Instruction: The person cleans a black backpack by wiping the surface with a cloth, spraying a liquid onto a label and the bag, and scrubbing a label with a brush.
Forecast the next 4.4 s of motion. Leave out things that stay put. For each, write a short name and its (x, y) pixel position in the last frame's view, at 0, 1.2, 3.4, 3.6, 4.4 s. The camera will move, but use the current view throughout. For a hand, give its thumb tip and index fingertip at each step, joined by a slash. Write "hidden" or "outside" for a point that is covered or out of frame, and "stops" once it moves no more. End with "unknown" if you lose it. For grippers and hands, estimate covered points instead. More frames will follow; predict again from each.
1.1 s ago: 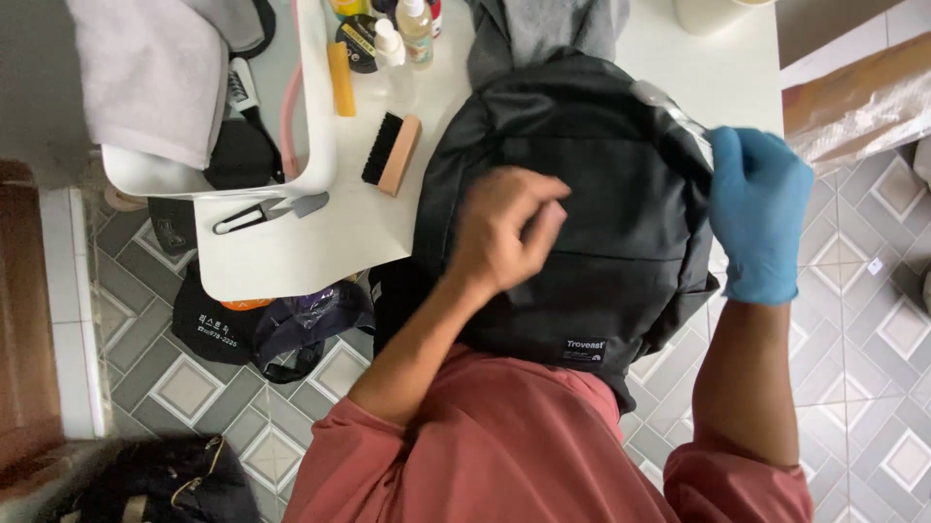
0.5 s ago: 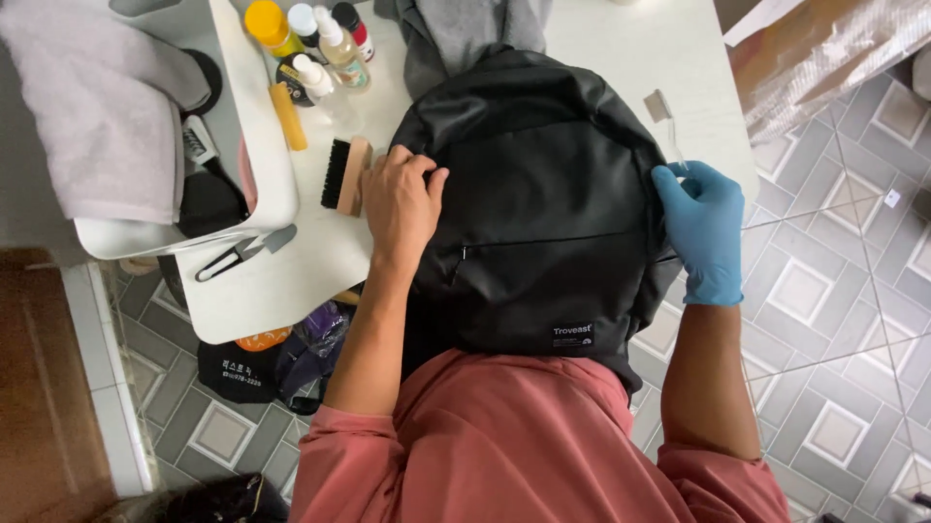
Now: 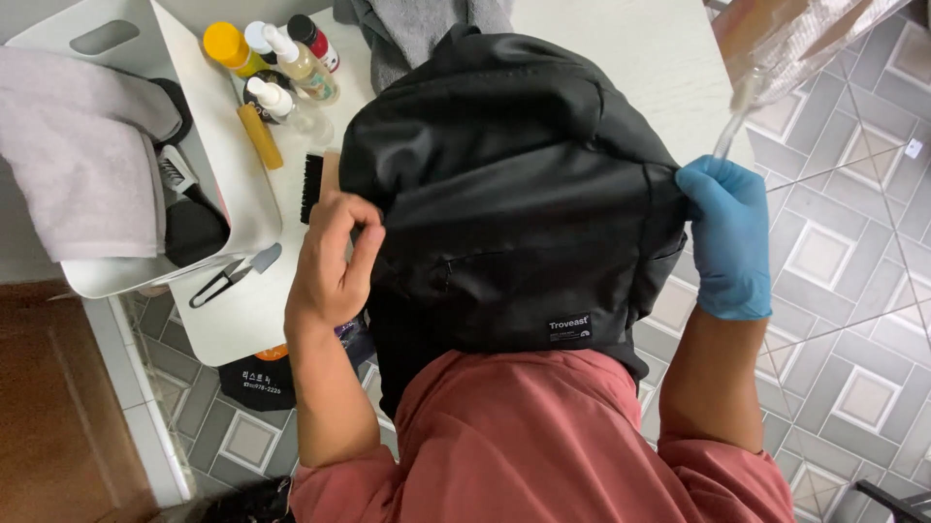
black backpack: (509, 203) (514, 206) (451, 208) (451, 208) (472, 207)
clear-handled toothbrush: (732, 128) (621, 71) hidden (297, 269) hidden
gray cloth: (422, 26) (422, 26) hidden (623, 113) (536, 91)
left hand: (375, 224)/(377, 231) (412, 133)/(425, 132) (332, 222)/(333, 212) (385, 228)/(363, 196) (471, 245)/(390, 176)
right hand: (679, 178)/(683, 198) (626, 110)/(626, 113) unknown

